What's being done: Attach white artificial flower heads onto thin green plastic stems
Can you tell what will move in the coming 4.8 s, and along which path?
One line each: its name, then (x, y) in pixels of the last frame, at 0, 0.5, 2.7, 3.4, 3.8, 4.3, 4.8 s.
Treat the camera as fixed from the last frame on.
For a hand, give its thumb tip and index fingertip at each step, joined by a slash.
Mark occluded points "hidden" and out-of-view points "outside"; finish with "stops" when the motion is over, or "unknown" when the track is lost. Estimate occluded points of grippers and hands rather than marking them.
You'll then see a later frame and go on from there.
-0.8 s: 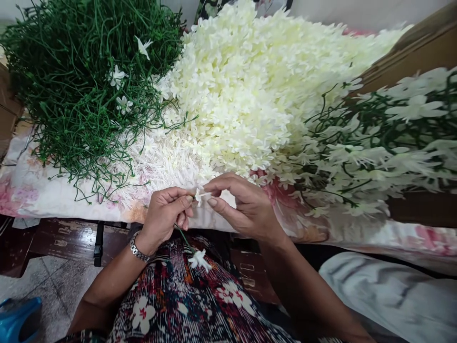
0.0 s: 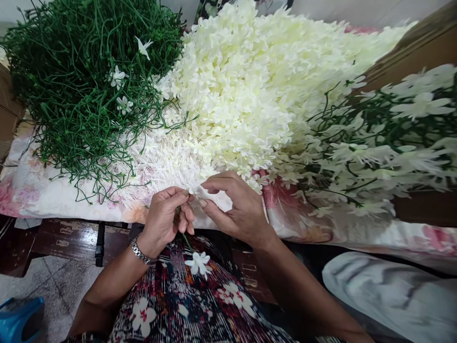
thin green plastic stem: hidden hidden hidden hidden (106, 187) (132, 209) (166, 214)
left hand: (190, 192)/(191, 201) (193, 197)/(194, 207) (154, 191)/(161, 187) (114, 200)/(115, 196) (118, 194)/(124, 194) (126, 214)/(128, 212) (175, 217)/(182, 205)
right hand: (205, 202)/(204, 190) (206, 197)/(199, 189) (270, 181)/(264, 170) (179, 191)/(177, 197) (175, 192)/(169, 192) (172, 207)/(163, 202) (176, 220)/(181, 230)

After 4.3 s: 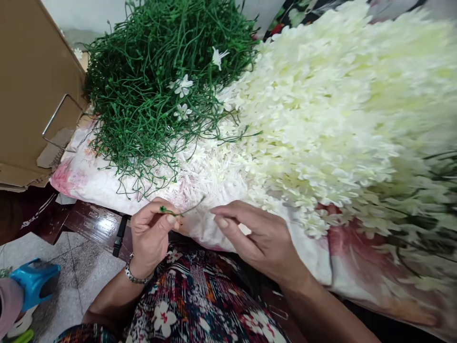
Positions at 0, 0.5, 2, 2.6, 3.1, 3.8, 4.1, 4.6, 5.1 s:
thin green plastic stem: (180, 213) (211, 227) (221, 213) (244, 214) (223, 217) (219, 222) (215, 224) (215, 228) (215, 228)
white artificial flower head: hidden hidden (291, 197) (276, 222) (249, 223) (241, 228) (236, 228) (235, 230) (238, 229)
left hand: (173, 216)/(175, 215) (223, 233)/(233, 222) (232, 214)/(233, 217) (263, 224)/(260, 218) (239, 223)/(233, 224) (243, 235)/(236, 228) (232, 227)/(227, 234) (231, 232)/(234, 232) (237, 234)/(233, 231)
right hand: (219, 221)/(210, 213) (222, 236)/(225, 248) (285, 205)/(280, 203) (283, 228)/(282, 224) (260, 231)/(250, 218) (247, 231)/(248, 231) (237, 234)/(237, 228) (243, 229)/(243, 233) (242, 225)/(243, 234)

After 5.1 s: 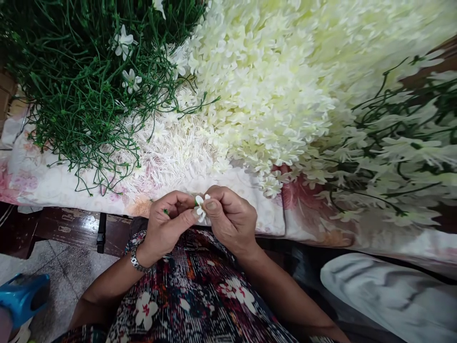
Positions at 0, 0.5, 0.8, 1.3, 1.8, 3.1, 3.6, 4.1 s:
thin green plastic stem: (180, 211) (156, 199) (159, 197) (159, 196) (167, 213) (175, 210) (180, 222) (182, 223)
white artificial flower head: (201, 207) (178, 197) (180, 195) (185, 192) (186, 197) (206, 206) (201, 210) (198, 206)
left hand: (200, 212)/(197, 210) (174, 195)/(171, 201) (174, 193)/(172, 198) (174, 194)/(172, 196) (178, 207)/(184, 204) (189, 207)/(196, 205) (186, 212)/(199, 208) (187, 209)/(197, 209)
right hand: (205, 202)/(207, 210) (246, 182)/(248, 185) (238, 177)/(234, 174) (221, 194)/(217, 193) (196, 200)/(191, 199) (210, 207)/(208, 210) (212, 212)/(205, 213) (208, 208)/(203, 211)

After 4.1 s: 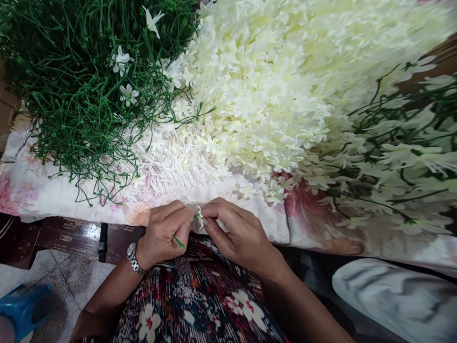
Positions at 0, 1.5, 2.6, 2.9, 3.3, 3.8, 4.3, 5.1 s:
thin green plastic stem: (182, 234) (178, 226) (175, 227) (177, 224) (172, 220) (177, 227) (174, 222) (185, 228)
white artificial flower head: (199, 216) (197, 215) (193, 215) (193, 212) (193, 212) (194, 214) (191, 211) (212, 223)
left hand: (187, 220)/(198, 220) (190, 217)/(197, 218) (186, 216)/(193, 222) (185, 213)/(191, 218) (185, 212)/(191, 217) (186, 215)/(194, 221) (183, 214)/(191, 220) (203, 224)/(207, 229)
right hand: (208, 219)/(203, 222) (205, 218)/(200, 218) (202, 216)/(194, 218) (199, 213)/(193, 216) (202, 217)/(194, 214) (204, 217)/(194, 220) (202, 218)/(191, 218) (227, 232)/(220, 227)

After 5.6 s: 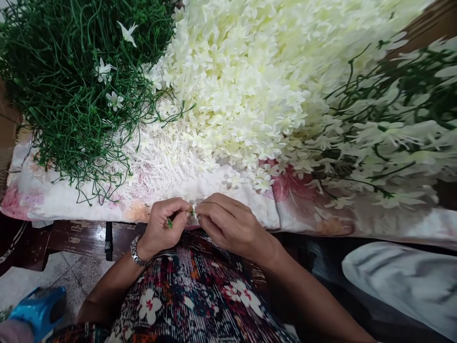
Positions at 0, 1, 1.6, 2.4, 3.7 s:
thin green plastic stem: (174, 219) (163, 225) (167, 220) (147, 225) (158, 234)
white artificial flower head: (194, 212) (188, 221) (188, 216) (167, 241) (175, 263)
left hand: (189, 213)/(192, 220) (185, 219)/(187, 226) (184, 217)/(188, 223) (147, 189)/(156, 189) (174, 197)/(172, 196)
right hand: (204, 215)/(197, 216) (200, 224)/(192, 223) (197, 219)/(189, 219) (206, 212)/(198, 209) (185, 209)/(176, 201)

